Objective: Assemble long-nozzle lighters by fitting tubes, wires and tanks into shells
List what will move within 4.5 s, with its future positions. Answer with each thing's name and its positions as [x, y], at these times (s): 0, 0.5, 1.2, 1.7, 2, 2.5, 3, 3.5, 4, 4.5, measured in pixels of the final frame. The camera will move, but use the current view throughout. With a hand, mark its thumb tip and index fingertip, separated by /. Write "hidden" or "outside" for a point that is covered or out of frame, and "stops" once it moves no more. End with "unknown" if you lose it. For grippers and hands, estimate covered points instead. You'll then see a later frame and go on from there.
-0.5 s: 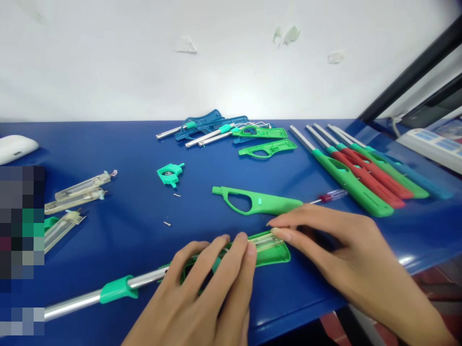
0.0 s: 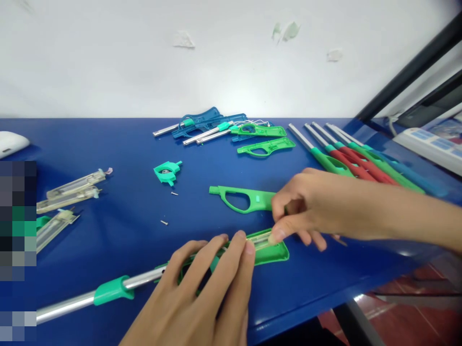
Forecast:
green lighter body with metal nozzle, wires and tank: [215, 260] [213, 267] [214, 265] [209, 267] [208, 267] [209, 267] stops
green shell cover half: [257, 200] [257, 200] [257, 200] [257, 200] [257, 198] [255, 193] [291, 167] [382, 168] [361, 185] hidden
left hand: [232, 287]/[253, 252] [234, 294]/[257, 264] [235, 299]/[255, 260] [244, 296]/[252, 257] [242, 298]/[251, 255] [243, 301]/[253, 256] [253, 309]/[253, 261] [242, 301]/[251, 259] [234, 298]/[250, 262] [234, 294]/[255, 261]

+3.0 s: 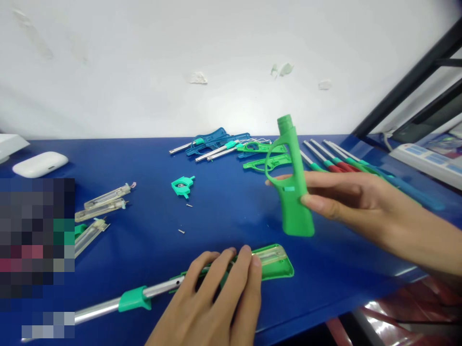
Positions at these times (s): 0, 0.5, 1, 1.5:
green shell cover half: [292, 185] [357, 187] [352, 198] [336, 203]
left hand: [264, 308]/[262, 268] [255, 302]/[260, 266] [247, 299]/[260, 269] [247, 296]/[264, 268]
right hand: [291, 207]/[277, 210] [313, 218]/[313, 211] [302, 228]/[300, 230] [292, 246]/[281, 203]

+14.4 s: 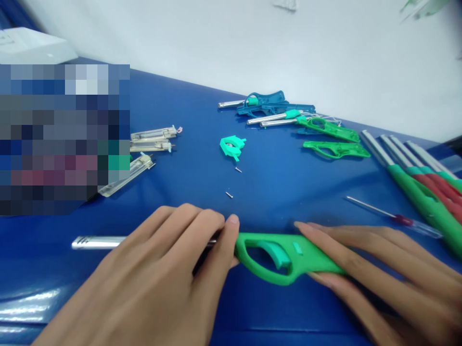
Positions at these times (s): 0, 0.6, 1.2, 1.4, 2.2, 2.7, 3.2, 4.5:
green lighter body with metal nozzle, wires and tank: [263, 255] [260, 251] [263, 253] [261, 255] [263, 258] [259, 259] [259, 261] [266, 274]
green shell cover half: [296, 254] [291, 248] [298, 254] [293, 254] [295, 253] [291, 254] [291, 256] [300, 270]
left hand: [221, 271]/[240, 230] [220, 241]/[242, 227] [204, 249]/[237, 239] [234, 255]/[251, 243] [220, 269]/[262, 232] [222, 252]/[257, 233] [224, 250]/[251, 235] [242, 262]/[251, 249]
right hand: [299, 279]/[288, 237] [315, 274]/[294, 232] [338, 278]/[319, 251] [330, 276]/[315, 246] [319, 264]/[302, 230] [318, 262]/[302, 244] [320, 271]/[306, 248] [340, 280]/[303, 260]

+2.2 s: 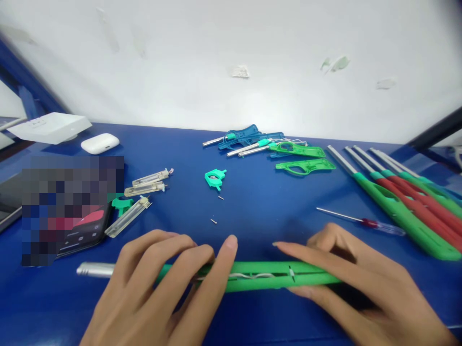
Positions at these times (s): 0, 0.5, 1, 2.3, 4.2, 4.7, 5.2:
green lighter body with metal nozzle, wires and tank: [242, 275] [242, 277] [241, 279] [241, 288] [239, 284] [243, 291] [243, 293]
green shell cover half: [267, 267] [267, 269] [266, 271] [266, 280] [258, 278] [263, 283] [263, 286]
left hand: [203, 287]/[236, 251] [210, 274]/[237, 254] [210, 272]/[232, 256] [217, 278]/[231, 268] [198, 309]/[230, 293] [197, 308]/[238, 267] [200, 296]/[240, 281]
right hand: [296, 275]/[275, 246] [294, 274]/[277, 259] [297, 282]/[278, 262] [299, 285]/[275, 273] unknown

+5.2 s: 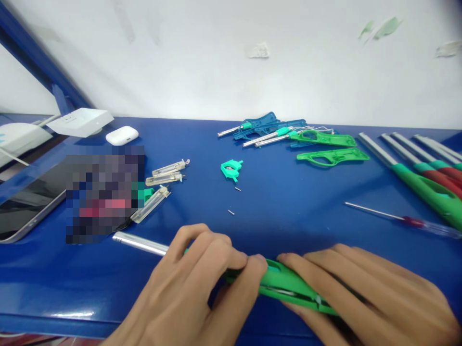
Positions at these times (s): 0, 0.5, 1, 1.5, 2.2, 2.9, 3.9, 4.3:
green lighter body with metal nozzle, wires and tank: [264, 284] [263, 281] [263, 277] [260, 263] [266, 265] [268, 264] [271, 260] [272, 262]
green shell cover half: [287, 279] [282, 276] [283, 276] [287, 262] [297, 261] [324, 245] [337, 215] [337, 215]
left hand: [221, 283]/[261, 272] [232, 263]/[254, 280] [234, 262]/[259, 266] [229, 257]/[250, 240] [224, 244]/[244, 247] [225, 247]/[242, 242] [235, 279]/[263, 258] [211, 257]/[259, 262]
right hand: [307, 278]/[290, 268] [299, 275]/[282, 267] [301, 272]/[280, 270] [308, 270]/[291, 251] [315, 272]/[292, 254] [325, 259]/[311, 230] [286, 276]/[272, 250] [282, 273]/[269, 254]

